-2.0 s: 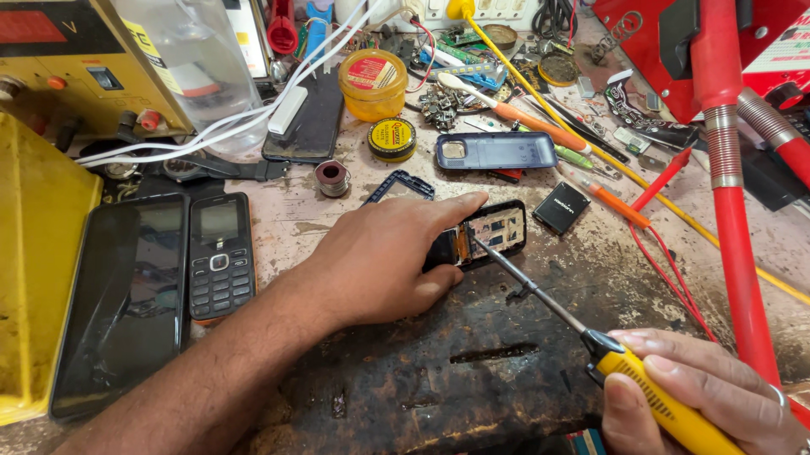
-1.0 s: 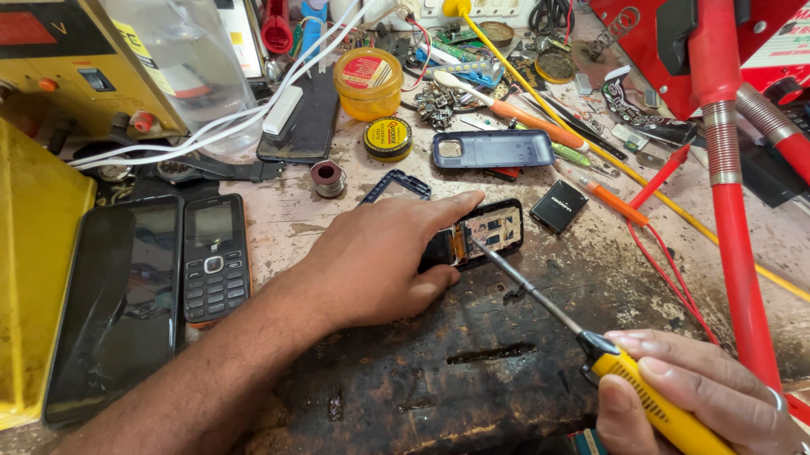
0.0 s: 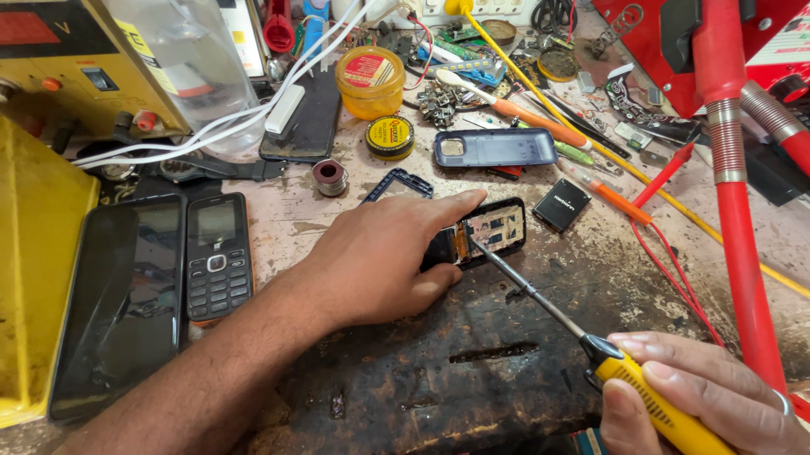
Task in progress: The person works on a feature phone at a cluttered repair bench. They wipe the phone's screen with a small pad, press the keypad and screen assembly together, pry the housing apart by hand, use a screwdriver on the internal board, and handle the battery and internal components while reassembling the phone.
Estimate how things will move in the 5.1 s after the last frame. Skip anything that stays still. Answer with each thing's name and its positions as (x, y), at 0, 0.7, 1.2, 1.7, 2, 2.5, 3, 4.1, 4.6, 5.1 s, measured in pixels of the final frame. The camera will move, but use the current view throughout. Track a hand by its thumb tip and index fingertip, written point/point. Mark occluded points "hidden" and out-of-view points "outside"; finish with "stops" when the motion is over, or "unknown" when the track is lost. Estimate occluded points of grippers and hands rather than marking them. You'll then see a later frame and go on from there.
black opened feature phone: (472, 235) (471, 235) (472, 235) (471, 234) (461, 238) (452, 239) (425, 240) (461, 186) (477, 173) (483, 172)
yellow soldering iron: (625, 378) (623, 377) (623, 378) (647, 377) (797, 334) outside outside (682, 27) stops
left hand: (450, 275)/(478, 187) (449, 276)/(477, 188) (449, 276)/(476, 189) (449, 277)/(474, 189) (440, 279)/(466, 192) (434, 262)/(419, 180) (430, 215)/(426, 197) (438, 146)/(430, 89) (446, 137)/(443, 84) (438, 126)/(450, 92)
right hand: (613, 372)/(671, 366) (607, 374)/(666, 365) (605, 375)/(659, 366) (635, 372)/(685, 361) (776, 335)/(790, 318) outside outside (472, 172)/(446, 191) (505, 203)/(458, 175) (521, 197)/(485, 153)

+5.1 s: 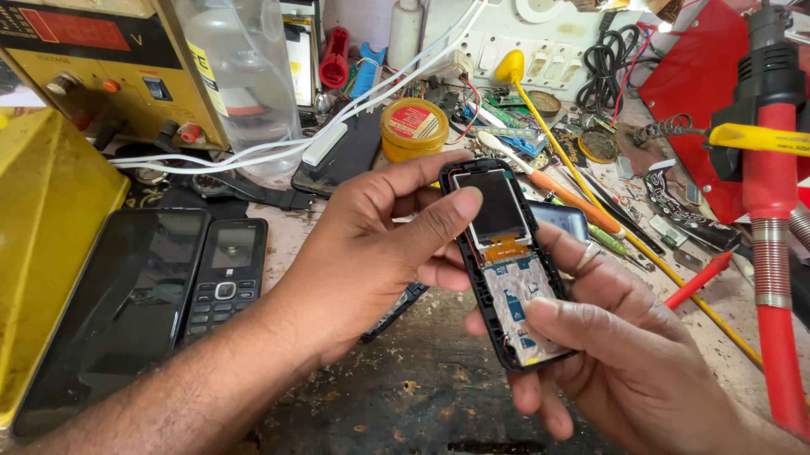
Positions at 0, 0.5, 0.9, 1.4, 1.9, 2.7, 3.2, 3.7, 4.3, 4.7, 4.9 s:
black opened feature phone: (506, 263) (520, 263) (519, 260) (515, 261) (497, 261) (492, 270) (464, 265) (416, 233) (386, 222) (402, 245) (410, 253)
blue phone back cover: (557, 222) (557, 222) (557, 222) (557, 222) (557, 222) (557, 222) (557, 222) (557, 222) (549, 240) (495, 262) (495, 262)
red phone battery: (529, 264) (529, 264) (529, 264) (529, 264) (529, 264) (529, 264) (529, 264) (529, 264) (529, 264) (536, 245) (536, 248)
left hand: (465, 206)/(483, 166) (479, 244)/(469, 156) (473, 241)/(458, 173) (471, 248)/(470, 161) (478, 268)/(471, 156) (477, 268)/(483, 163) (503, 269)/(438, 153) (435, 237)/(402, 148) (407, 194)/(399, 130) (400, 191)/(438, 168) (389, 197)/(459, 157)
right hand: (548, 303)/(511, 237) (568, 291)/(521, 217) (590, 310)/(530, 220) (544, 357)/(514, 223) (510, 372)/(512, 220) (505, 389)/(512, 234) (463, 379)/(510, 223) (523, 295)/(507, 220) (560, 261)/(570, 253) (530, 271)/(547, 243) (527, 279)/(545, 251)

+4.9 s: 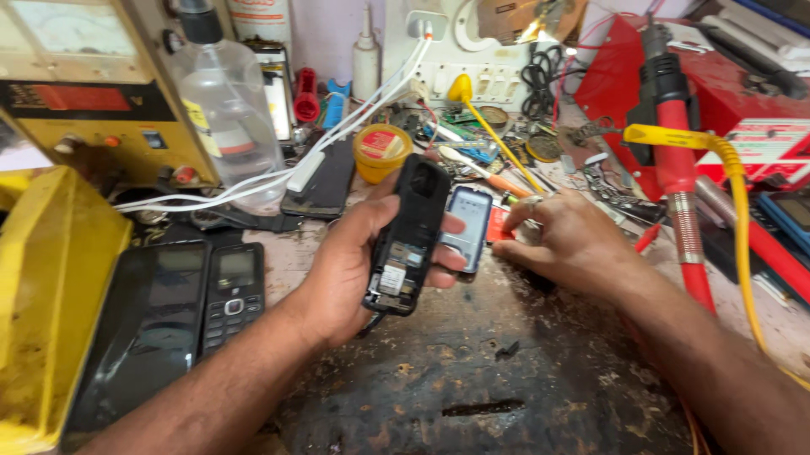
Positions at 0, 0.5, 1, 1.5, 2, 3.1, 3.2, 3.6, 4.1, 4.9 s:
black opened feature phone: (408, 235) (423, 237) (430, 243) (434, 249) (432, 236) (427, 235) (428, 238) (429, 236) (432, 227) (443, 217)
red phone battery: (501, 227) (501, 230) (487, 231) (433, 242) (433, 264) (429, 269) (430, 273) (424, 278) (447, 256) hidden
left hand: (390, 194)/(434, 163) (387, 188)/(445, 169) (395, 192)/(456, 194) (403, 199)/(452, 208) (389, 184)/(452, 187) (387, 188)/(438, 162) (389, 187)/(441, 163) (388, 193)/(436, 165) (407, 196)/(414, 151) (438, 236)/(394, 153)
right hand: (498, 254)/(511, 231) (490, 278)/(510, 200) (496, 275)/(498, 213) (454, 292)/(440, 231) (457, 286)/(445, 259) (430, 338)/(437, 230) (430, 335)/(432, 235) (427, 326)/(433, 253) (423, 320)/(444, 221) (462, 277)/(450, 209)

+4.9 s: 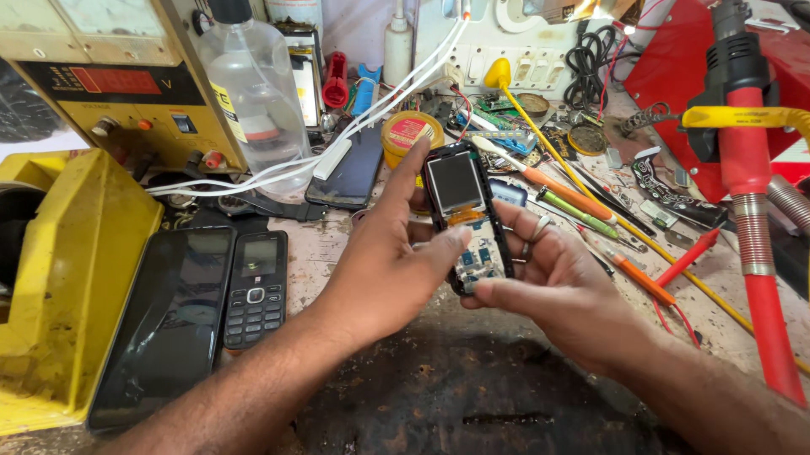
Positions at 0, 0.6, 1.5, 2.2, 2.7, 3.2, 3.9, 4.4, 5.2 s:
black opened feature phone: (467, 217) (491, 206) (478, 189) (472, 198) (448, 191) (458, 192) (493, 225) (491, 232) (489, 238)
small black pad strip: (535, 357) (535, 357) (535, 357) (535, 357) (535, 357) (522, 314) (526, 248) (521, 239) (512, 241)
left hand: (460, 239)/(416, 145) (484, 247)/(492, 200) (460, 231)/(460, 145) (470, 213)/(430, 107) (448, 211)/(408, 118) (465, 219)/(441, 130) (490, 259)/(469, 155) (494, 264)/(476, 172) (505, 268)/(494, 186)
right hand: (485, 284)/(475, 208) (523, 252)/(498, 202) (501, 237)/(480, 193) (508, 249)/(509, 182) (547, 305)/(533, 293) (541, 310)/(534, 302) (545, 248)/(546, 231) (540, 246)/(535, 233) (527, 251)/(526, 231)

